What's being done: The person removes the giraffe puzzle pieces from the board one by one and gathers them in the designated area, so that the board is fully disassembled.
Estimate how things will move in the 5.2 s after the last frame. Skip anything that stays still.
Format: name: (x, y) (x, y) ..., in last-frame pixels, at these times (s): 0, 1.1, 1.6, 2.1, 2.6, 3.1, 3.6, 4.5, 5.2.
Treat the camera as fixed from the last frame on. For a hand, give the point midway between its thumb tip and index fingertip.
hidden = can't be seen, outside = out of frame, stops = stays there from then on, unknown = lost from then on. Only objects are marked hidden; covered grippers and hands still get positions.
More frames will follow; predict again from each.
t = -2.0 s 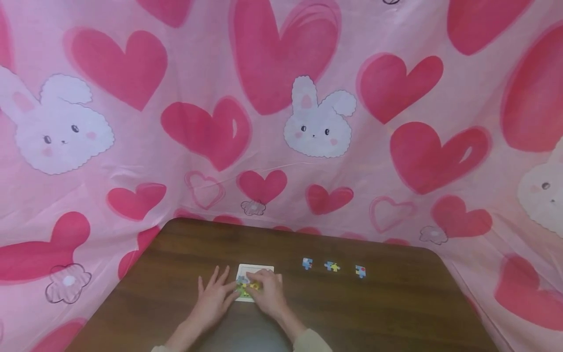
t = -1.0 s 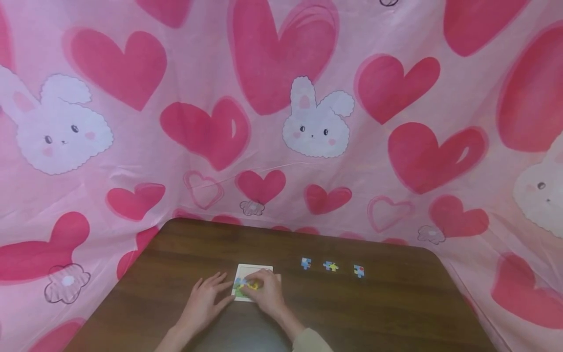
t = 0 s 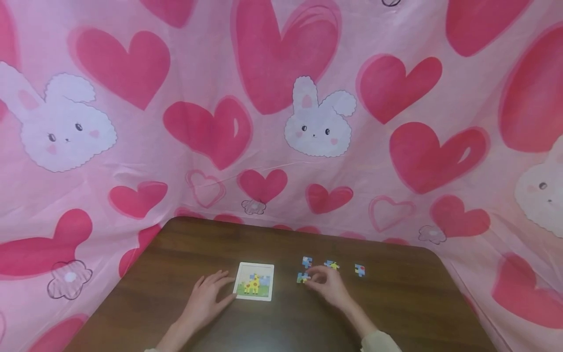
yellow and blue giraffe puzzle piece: (254, 281) (254, 281) (255, 280) (255, 280) (255, 279) (255, 280) (255, 280) (299, 281) (334, 291)
right hand: (305, 282) (278, 281) (253, 282) (252, 282) (253, 281) (253, 283) (253, 282) (300, 283) (335, 294)

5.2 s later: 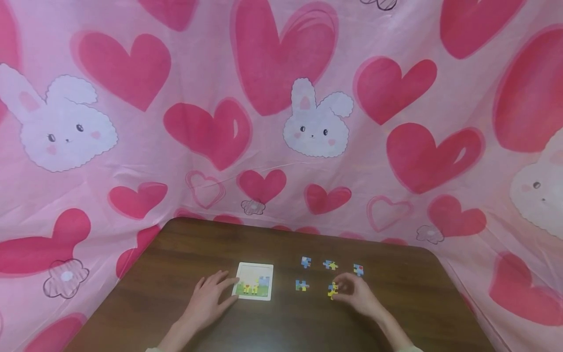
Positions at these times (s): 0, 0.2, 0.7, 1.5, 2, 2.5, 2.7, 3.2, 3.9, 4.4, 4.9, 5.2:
light blue puzzle piece: (265, 281) (265, 281) (265, 281) (265, 281) (264, 281) (264, 281) (262, 281) (264, 281) (276, 276) (308, 278) (348, 287) (360, 293)
right hand: (334, 294) (334, 295) (327, 283) (266, 288) (263, 286) (262, 285) (262, 285) (263, 285) (274, 280) (309, 283) (349, 292) (362, 299)

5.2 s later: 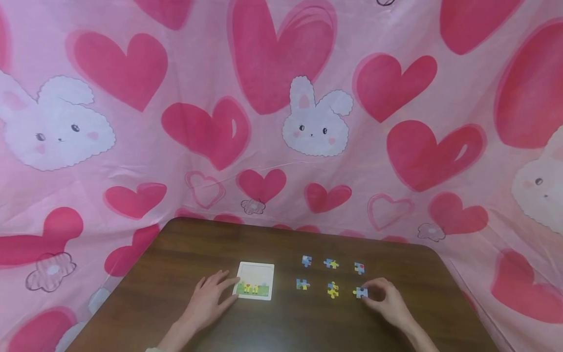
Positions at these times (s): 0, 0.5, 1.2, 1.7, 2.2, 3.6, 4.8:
right hand: (363, 298) (367, 300) (307, 289) (247, 297) (241, 294) stops

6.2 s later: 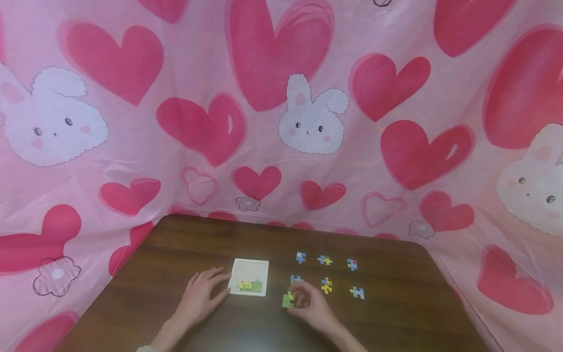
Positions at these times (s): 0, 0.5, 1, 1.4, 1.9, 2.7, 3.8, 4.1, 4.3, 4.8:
green corner puzzle piece with yellow edge: (289, 300) (296, 307) (295, 314) stops
right hand: (288, 305) (296, 313) (295, 316) (264, 296) (240, 288) (238, 289) (238, 289) (240, 292) stops

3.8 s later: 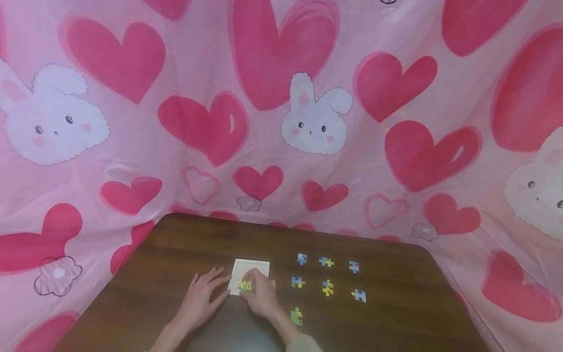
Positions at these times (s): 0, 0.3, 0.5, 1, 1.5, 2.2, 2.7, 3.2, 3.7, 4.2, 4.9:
green puzzle piece with giraffe legs: (245, 286) (247, 287) (246, 286) (245, 288) (243, 289) (248, 285) (281, 298) (319, 318) (334, 325) stops
right hand: (239, 290) (240, 293) (240, 294) (238, 294) (243, 291) (250, 291) (284, 303) (323, 325) (338, 333) (304, 300) (253, 290)

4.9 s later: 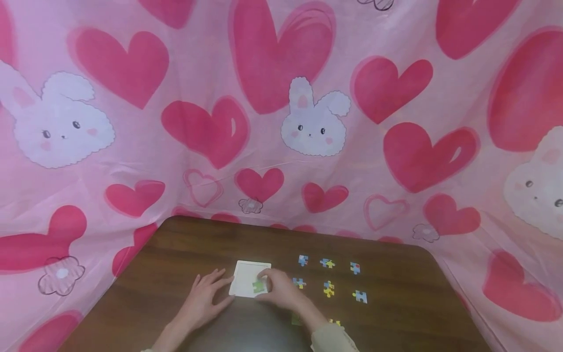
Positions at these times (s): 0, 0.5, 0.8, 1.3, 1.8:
green corner puzzle piece: (259, 286) (261, 286) (261, 287) (263, 285) (314, 301)
right hand: (254, 291) (255, 293) (257, 293) (261, 290) (313, 305)

